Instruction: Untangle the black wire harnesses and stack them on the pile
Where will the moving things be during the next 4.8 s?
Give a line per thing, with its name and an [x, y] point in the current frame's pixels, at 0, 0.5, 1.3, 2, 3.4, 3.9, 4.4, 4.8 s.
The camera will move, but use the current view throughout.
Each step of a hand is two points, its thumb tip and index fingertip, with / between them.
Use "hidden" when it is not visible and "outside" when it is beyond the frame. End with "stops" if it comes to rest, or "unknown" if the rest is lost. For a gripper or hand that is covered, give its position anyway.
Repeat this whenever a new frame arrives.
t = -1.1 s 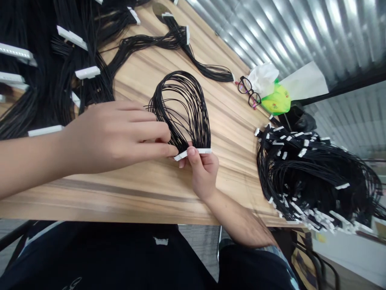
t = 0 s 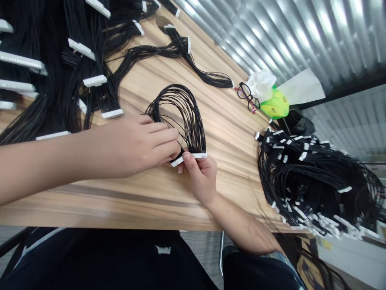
black wire harness with white connectors: [181, 123] [188, 115] [189, 118] [184, 120] [185, 118] [185, 118] [182, 122] [179, 124]
left hand: [172, 153]/[165, 153] [166, 203]/[145, 197] [148, 133]/[176, 144] [167, 149]/[169, 152] unknown
right hand: [184, 151]/[179, 165] [201, 142]/[191, 149] [200, 147]/[189, 151] [189, 151]/[183, 155] [193, 157]/[186, 157] [192, 155]/[186, 155] [187, 152]/[182, 158] [183, 154]/[179, 164]

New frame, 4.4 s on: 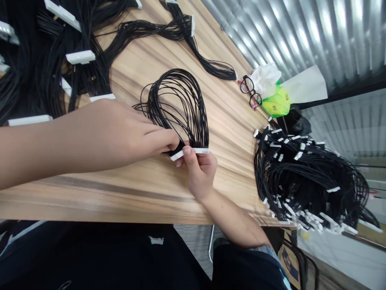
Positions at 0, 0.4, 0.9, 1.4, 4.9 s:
right hand: [184, 146]/[178, 152] [179, 148]/[175, 158] [193, 137]/[183, 144] [187, 142]/[178, 146] [180, 146]/[175, 154]

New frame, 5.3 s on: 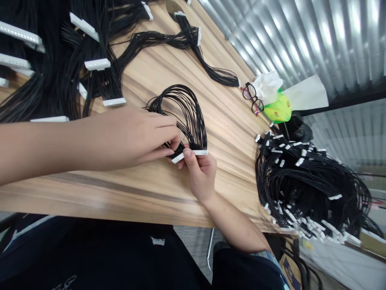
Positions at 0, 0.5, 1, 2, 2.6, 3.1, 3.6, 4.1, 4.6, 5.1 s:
left hand: [176, 144]/[166, 147] [172, 143]/[170, 148] [172, 142]/[170, 148] [173, 151]/[166, 150] [171, 172]/[154, 174] [159, 136]/[179, 149] unknown
right hand: [183, 148]/[178, 152] [182, 148]/[178, 156] [180, 149]/[177, 154] [180, 148]/[178, 160] [195, 141]/[186, 150] [190, 142]/[184, 149] [186, 144]/[180, 150] [185, 145]/[180, 153] [192, 142]/[184, 150] [192, 141]/[185, 149]

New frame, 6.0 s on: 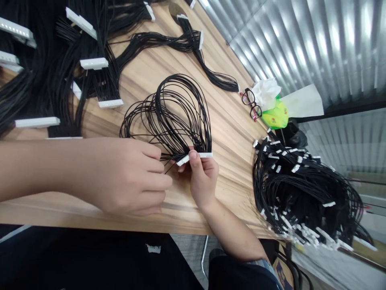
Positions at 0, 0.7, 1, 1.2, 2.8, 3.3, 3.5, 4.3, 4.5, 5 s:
left hand: [162, 207]/[142, 199] [169, 177]/[156, 168] [155, 133]/[178, 150] [154, 134]/[180, 149] [166, 200]/[147, 185] [166, 193]/[152, 194] [172, 161]/[165, 165] [154, 141]/[180, 156] [151, 139]/[181, 155] [150, 134]/[170, 148]

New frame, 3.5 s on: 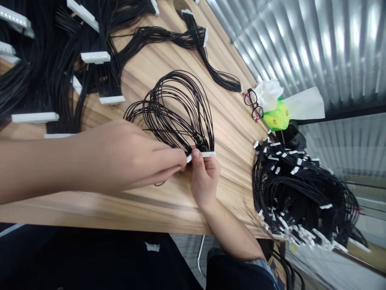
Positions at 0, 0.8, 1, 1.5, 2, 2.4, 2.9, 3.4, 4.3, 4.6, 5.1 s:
black wire harness with white connectors: [179, 116] [181, 118] [183, 118] [181, 120] [182, 120] [176, 119] [179, 117] [178, 117] [179, 119] [175, 121] [170, 118]
left hand: [175, 161]/[166, 165] [157, 140]/[182, 155] [154, 138]/[183, 154] [152, 133]/[172, 147] [178, 159]/[162, 154] [164, 201]/[146, 195] [179, 168]/[173, 177] [165, 141]/[182, 147] [173, 144]/[172, 147] [168, 150]/[161, 156] [173, 189]/[152, 179]

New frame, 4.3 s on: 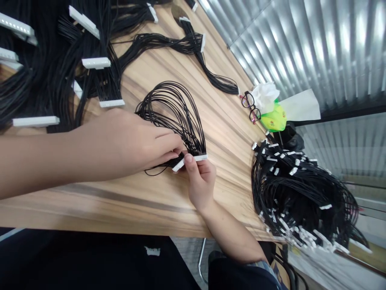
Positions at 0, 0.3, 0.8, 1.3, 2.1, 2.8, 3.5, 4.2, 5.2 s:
black wire harness with white connectors: [177, 122] [174, 124] [169, 121] [199, 120] [188, 113] [183, 121] [179, 121] [183, 123] [172, 123]
left hand: [172, 146]/[171, 149] [167, 152]/[160, 158] [172, 191]/[151, 181] [175, 122]/[166, 119] [153, 170]/[157, 192] unknown
right hand: [186, 152]/[176, 164] [181, 155]/[174, 168] [190, 151]/[178, 158] [219, 140]/[207, 155] [206, 146]/[196, 151] [198, 148]/[186, 151] [191, 149]/[180, 161] [192, 147]/[180, 156] [196, 147]/[183, 151]

